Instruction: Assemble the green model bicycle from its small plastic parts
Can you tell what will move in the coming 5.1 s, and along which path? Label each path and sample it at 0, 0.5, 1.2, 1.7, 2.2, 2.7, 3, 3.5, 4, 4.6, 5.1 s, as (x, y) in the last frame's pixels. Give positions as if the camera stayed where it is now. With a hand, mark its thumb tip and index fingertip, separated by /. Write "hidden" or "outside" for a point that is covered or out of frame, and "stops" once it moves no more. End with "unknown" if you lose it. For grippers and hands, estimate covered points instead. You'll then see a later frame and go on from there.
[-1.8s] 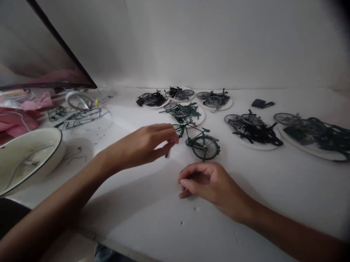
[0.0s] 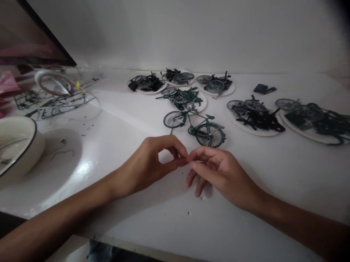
green model bicycle: (194, 127) (194, 127) (194, 127) (194, 127) (194, 127) (194, 127) (194, 127) (194, 123) (200, 132) (213, 155) (217, 160)
tiny metal bicycle part: (188, 159) (192, 154) (191, 159) (192, 157) (191, 160) (199, 163) (212, 155) (226, 126) (233, 130) hidden hidden
left hand: (187, 161)/(187, 158) (191, 160)/(194, 156) (195, 166)/(194, 160) (191, 165)/(196, 149) (189, 165)/(199, 149) (191, 170)/(205, 161) (190, 159)/(196, 150) (205, 146)/(208, 144) (191, 148)/(197, 147) (194, 163)/(194, 161) (197, 167)/(193, 166)
right hand: (188, 161)/(187, 163) (194, 156)/(191, 150) (193, 159)/(194, 153) (194, 161)/(195, 151) (194, 162)/(193, 151) (196, 163)/(208, 164) (221, 150)/(243, 158) (226, 119)/(241, 119) (234, 130)/(259, 134) (222, 161)/(234, 176) (225, 169)/(233, 182)

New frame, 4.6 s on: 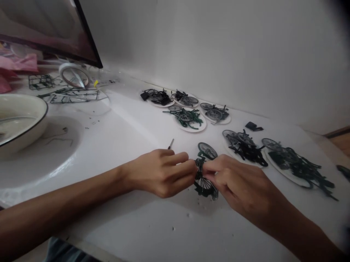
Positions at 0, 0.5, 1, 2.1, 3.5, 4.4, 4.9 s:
green model bicycle: (206, 173) (206, 179) (204, 177) (209, 171) (216, 184) (224, 169) (221, 171)
small black screwdriver: (171, 145) (171, 145) (171, 145) (171, 145) hidden (236, 181) (232, 179)
left hand: (188, 177)/(188, 174) (191, 181)/(187, 179) (188, 179)/(184, 179) (188, 179)/(185, 178) (190, 181)/(190, 179) (202, 184)/(198, 183) (201, 181)/(198, 182)
right hand: (213, 179)/(222, 194) (214, 187)/(221, 201) (211, 192)/(223, 207) (213, 171)/(216, 166) (202, 137)/(190, 116) (231, 186)/(238, 165) (225, 184)/(229, 164)

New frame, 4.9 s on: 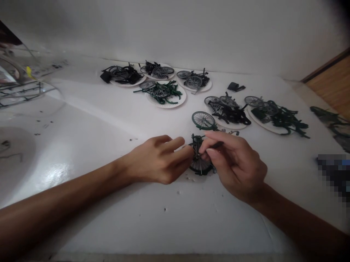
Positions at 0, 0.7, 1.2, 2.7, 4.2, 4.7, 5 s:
small black screwdriver: (213, 147) (210, 151) (209, 152) (210, 157) (206, 159) (207, 159) (208, 157)
right hand: (208, 154)/(206, 132) (210, 153)/(201, 141) (209, 151)/(203, 140) (199, 155)/(203, 156) (211, 156)/(195, 144) (209, 155)/(198, 142) (209, 155)/(198, 144)

